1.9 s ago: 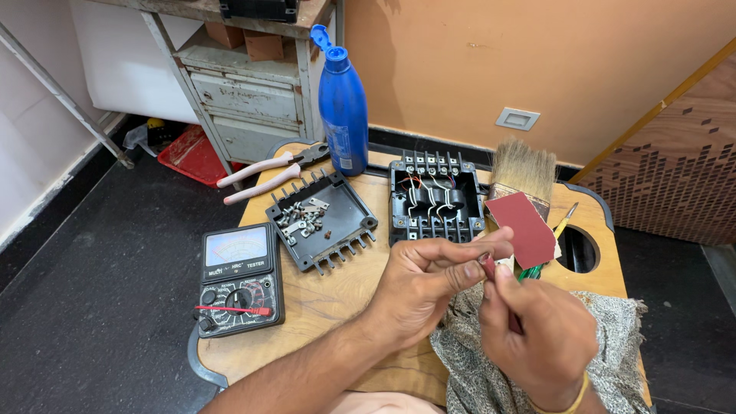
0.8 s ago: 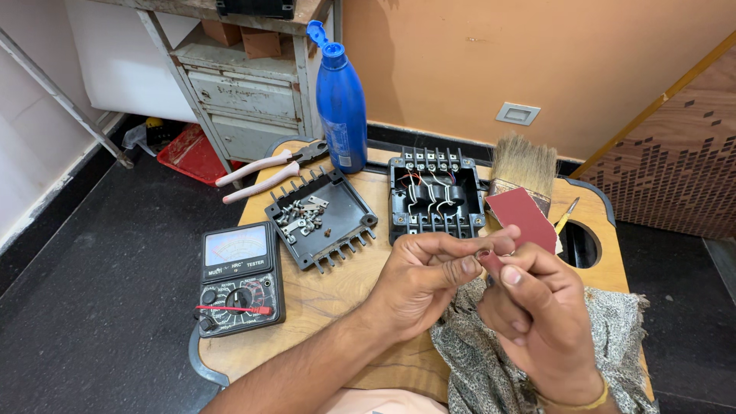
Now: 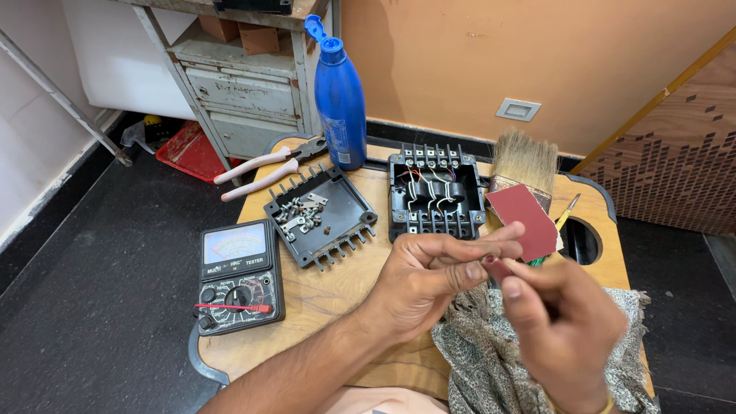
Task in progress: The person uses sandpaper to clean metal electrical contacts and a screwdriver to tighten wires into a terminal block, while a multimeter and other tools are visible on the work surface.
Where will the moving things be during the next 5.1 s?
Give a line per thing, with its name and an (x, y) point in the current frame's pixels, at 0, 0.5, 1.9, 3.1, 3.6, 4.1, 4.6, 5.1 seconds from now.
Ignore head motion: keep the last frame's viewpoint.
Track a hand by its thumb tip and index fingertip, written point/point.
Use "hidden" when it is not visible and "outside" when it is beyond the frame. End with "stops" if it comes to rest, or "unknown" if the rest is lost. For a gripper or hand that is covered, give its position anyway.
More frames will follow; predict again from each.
small metal contact washer: (488, 261) (484, 262) (479, 247) (482, 253) (482, 250) (485, 260) stops
left hand: (477, 273)/(489, 256) (474, 273)/(481, 257) (464, 257)/(475, 240) (469, 260)/(482, 246) (469, 258)/(476, 246) (472, 272)/(491, 248) (475, 268)/(499, 259) (477, 269)/(503, 262)
right hand: (503, 279)/(511, 269) (517, 284)/(510, 279) (517, 273)/(506, 275) (504, 280)/(507, 274) (506, 272)/(504, 265) (518, 285)/(508, 275) (507, 284)/(522, 277) (502, 282)/(513, 277)

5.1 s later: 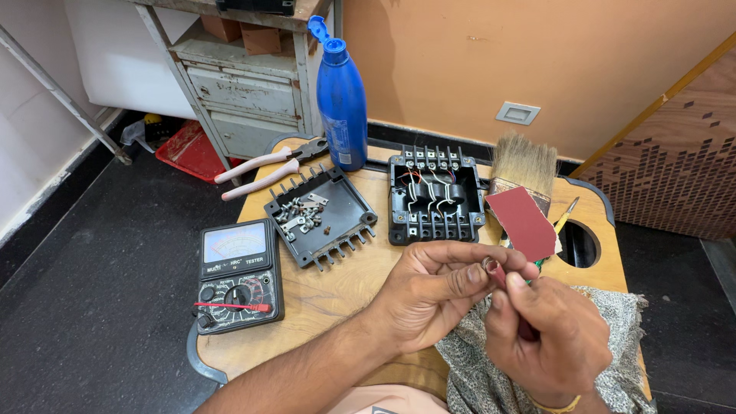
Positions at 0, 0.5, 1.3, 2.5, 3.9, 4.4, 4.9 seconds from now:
rolled red sandpaper: (497, 275) (492, 269) (489, 268) (496, 264) (485, 258) (509, 255) (502, 264)
small metal contact washer: (489, 265) (484, 256) (481, 255) (484, 246) (477, 243) (488, 241) (485, 259)
left hand: (478, 268)/(505, 262) (471, 261)/(494, 251) (469, 261)/(481, 247) (471, 253)/(490, 237) (463, 245)/(494, 239) (464, 245)/(487, 250) (474, 262)/(479, 267)
right hand: (503, 282)/(515, 277) (514, 281)/(504, 278) (510, 281)/(502, 280) (499, 273)/(513, 266) (488, 269)/(499, 262) (519, 259)/(525, 249) (515, 268)/(516, 250)

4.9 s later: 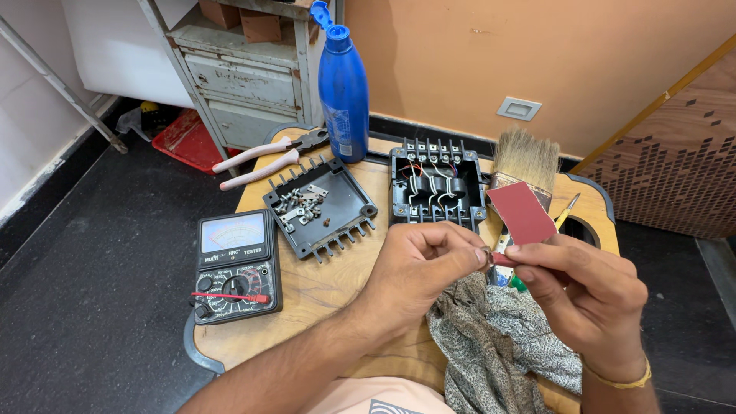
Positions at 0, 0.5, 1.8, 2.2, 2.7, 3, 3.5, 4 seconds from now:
rolled red sandpaper: (505, 260) (515, 254) (503, 286) (510, 276) (497, 261) (493, 262) (498, 252) (495, 255)
small metal contact washer: (488, 255) (490, 274) (489, 276) (491, 272) (486, 250) (485, 253) (495, 274) (494, 275)
left hand: (477, 258)/(481, 263) (476, 276)/(472, 285) (482, 279)/(472, 289) (478, 280)/(471, 289) (475, 262)/(474, 274) (477, 265)/(474, 278) (485, 281)/(482, 290) (488, 277)/(483, 287)
right hand: (517, 264)/(518, 246) (530, 255)/(528, 240) (512, 285)/(515, 267) (527, 273)/(520, 260) (495, 273)/(517, 268) (497, 267)/(505, 265) (509, 264)/(509, 256) (506, 264)/(508, 257)

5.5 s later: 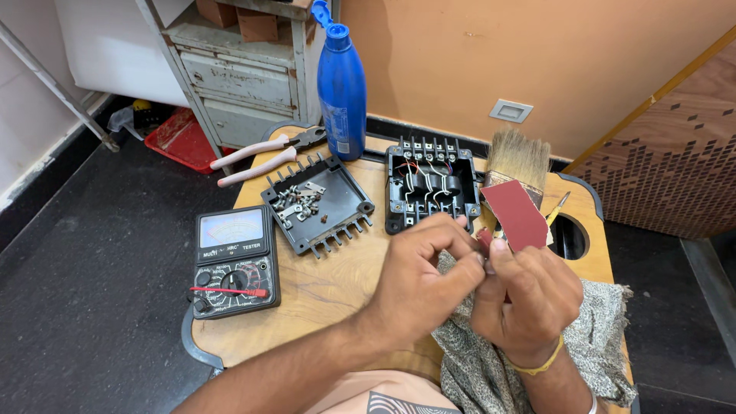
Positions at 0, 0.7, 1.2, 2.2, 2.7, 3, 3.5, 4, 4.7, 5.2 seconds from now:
rolled red sandpaper: (484, 241) (489, 242) (484, 242) (489, 227) (493, 243) (477, 243) (493, 244) stops
small metal contact washer: (483, 258) (479, 242) (472, 240) (476, 243) (466, 229) (453, 235) (450, 267) hidden hidden hidden
grey speckled cloth: (495, 359) (495, 359) (495, 359) (495, 359) (495, 359) (495, 359) (529, 333) (526, 321) (582, 327) (588, 335)
left hand: (477, 260)/(469, 270) (473, 251)/(471, 262) (465, 251)/(461, 263) (467, 250)/(462, 263) (454, 234)/(460, 240) (442, 239)/(446, 250) (441, 275)/(443, 276) (458, 289)/(457, 295) (479, 332)/(485, 300) (485, 328)/(473, 321)
right hand: (498, 249)/(493, 239) (499, 257)/(507, 251) (490, 257)/(493, 255) (493, 248)/(496, 246) (483, 262)/(495, 245) (491, 248)/(507, 225) (460, 302)/(463, 285) (503, 287)/(503, 251) (504, 283)/(496, 285) (498, 284)/(486, 284)

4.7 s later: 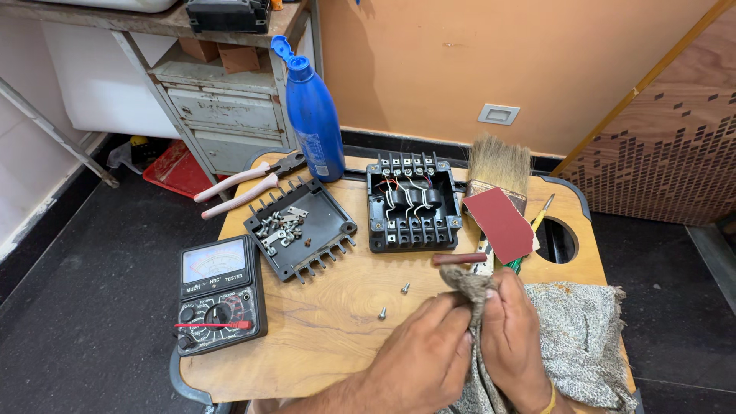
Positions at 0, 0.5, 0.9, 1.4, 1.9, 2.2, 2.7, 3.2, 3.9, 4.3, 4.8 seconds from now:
small metal contact washer: hidden hidden hidden hidden hidden hidden hidden (440, 283) (466, 316) (442, 300) (384, 255)
grey speckled cloth: (552, 339) (563, 345) (497, 353) (498, 347) (493, 345) (491, 346) (492, 344) (504, 339) (502, 341) (502, 341) (515, 342)
left hand: (466, 343)/(471, 310) (472, 338)/(460, 332) (467, 318)/(469, 309) (464, 316)/(466, 296) (458, 309)/(457, 293) (457, 302)/(461, 292) (448, 295)/(447, 295) (429, 280)/(432, 283) (461, 334)/(457, 312) (436, 308)/(439, 301) (379, 264)/(383, 264)
right hand: (491, 290)/(484, 292) (486, 291)/(476, 290) (485, 291)/(477, 301) (487, 299)/(479, 295) (480, 300)/(477, 292) (477, 302)/(468, 296) (478, 302)/(462, 290) (505, 348)/(513, 296) (483, 317)/(470, 326) (451, 312)/(445, 310) (426, 376)/(448, 362)

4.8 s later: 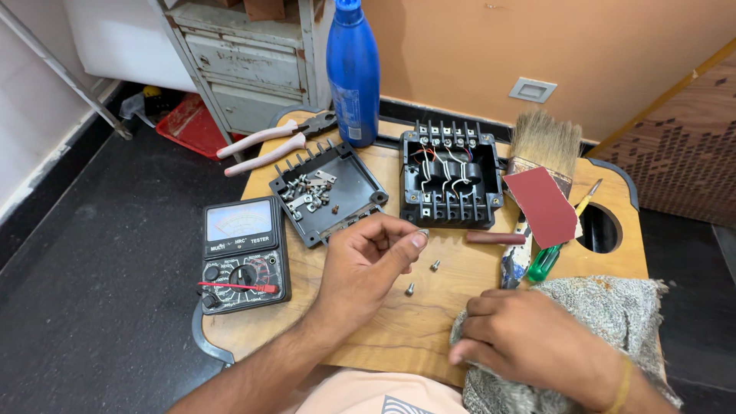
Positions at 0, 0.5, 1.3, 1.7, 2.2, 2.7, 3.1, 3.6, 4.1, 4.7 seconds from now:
small metal contact washer: (423, 232) (434, 242) (454, 249) (452, 254) (448, 254) (453, 253) (468, 253) (458, 258) (478, 230) (431, 189)
grey speckled cloth: (563, 334) (548, 346) stops
small silver screw: (436, 265) (446, 259) (461, 252) (456, 257) (452, 254) (455, 254) (472, 253) (461, 260) (479, 231) (432, 191)
left hand: (419, 241)/(421, 241) (428, 250)/(433, 250) (450, 260)/(453, 251) (450, 267)/(446, 258) (443, 266)/(447, 259) (455, 265)/(455, 260) (463, 261)/(469, 246) (451, 265)/(453, 263) (424, 250)/(413, 238) (402, 237)/(420, 190)
right hand: (453, 358)/(475, 346) (456, 282)/(449, 267) (473, 252)/(466, 249) (465, 260)/(460, 252) (455, 259)/(458, 249) (461, 256)/(454, 248) (484, 249)/(473, 243) (467, 276)/(469, 253) (494, 232)/(486, 219) (441, 193)/(434, 182)

